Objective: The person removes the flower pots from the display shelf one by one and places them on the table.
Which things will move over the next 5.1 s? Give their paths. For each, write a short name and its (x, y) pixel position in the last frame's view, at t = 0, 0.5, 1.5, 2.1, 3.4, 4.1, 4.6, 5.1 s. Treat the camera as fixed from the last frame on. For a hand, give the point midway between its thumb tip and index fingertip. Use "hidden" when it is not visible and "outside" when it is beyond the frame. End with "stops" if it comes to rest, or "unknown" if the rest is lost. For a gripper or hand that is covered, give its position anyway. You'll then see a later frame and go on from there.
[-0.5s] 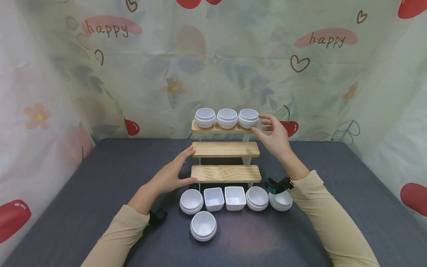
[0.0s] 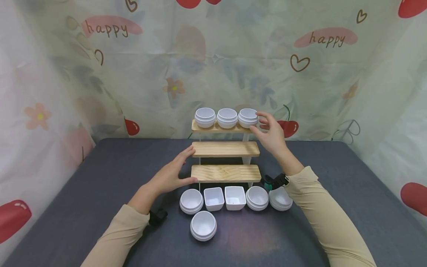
round white flower pot: (248, 118) (248, 118) (251, 118) (251, 121) (247, 132) (247, 136) (246, 141) (245, 144)
right hand: (252, 121) (250, 120) (252, 122) (253, 124) (251, 136) (251, 141) (250, 145) (249, 148)

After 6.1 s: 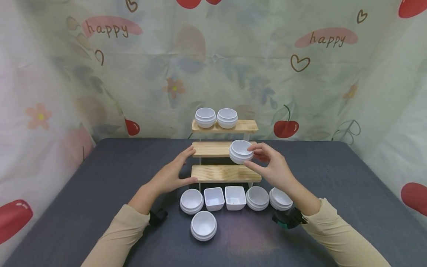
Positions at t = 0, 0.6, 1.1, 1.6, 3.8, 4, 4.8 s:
round white flower pot: (241, 151) (238, 158) (237, 162) (236, 167) (232, 191) (232, 193) (231, 201)
right hand: (245, 156) (243, 162) (242, 167) (241, 173) (238, 196) (238, 197) (239, 205)

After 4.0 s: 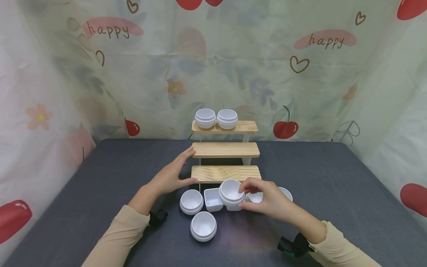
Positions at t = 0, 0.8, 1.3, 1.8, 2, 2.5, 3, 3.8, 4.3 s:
round white flower pot: (232, 193) (231, 201) (230, 207) (229, 212) (229, 213) (229, 215) (229, 218) (229, 220) (230, 222)
right hand: (238, 197) (239, 205) (238, 210) (239, 214) (239, 216) (239, 218) (238, 220) (239, 223) (239, 224)

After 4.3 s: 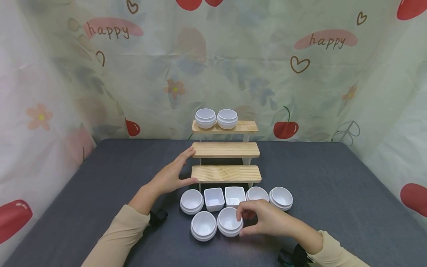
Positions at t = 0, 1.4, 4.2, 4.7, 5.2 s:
right hand: (239, 224) (239, 226) (236, 123) (232, 122) (230, 121)

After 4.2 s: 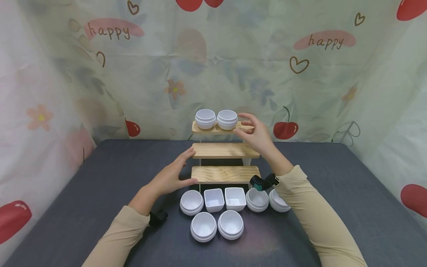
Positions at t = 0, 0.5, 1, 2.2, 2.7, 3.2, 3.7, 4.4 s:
round white flower pot: (227, 119) (227, 119) (227, 119) (231, 121) (233, 123) (234, 127) (235, 131) (237, 136)
right hand: (236, 123) (231, 122) (230, 121) (234, 124) (236, 128) (237, 131) (239, 135) (241, 140)

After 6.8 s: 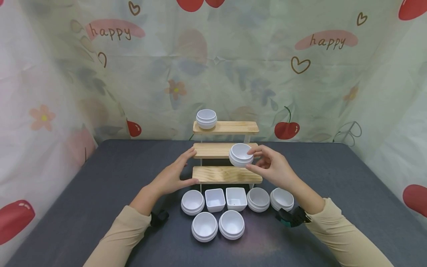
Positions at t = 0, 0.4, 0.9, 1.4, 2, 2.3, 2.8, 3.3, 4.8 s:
round white flower pot: (241, 155) (241, 158) (243, 163) (244, 169) (247, 176) (249, 179) (251, 183) (254, 188) (258, 205)
right hand: (247, 160) (247, 163) (249, 168) (251, 174) (254, 180) (255, 183) (258, 186) (261, 191) (266, 206)

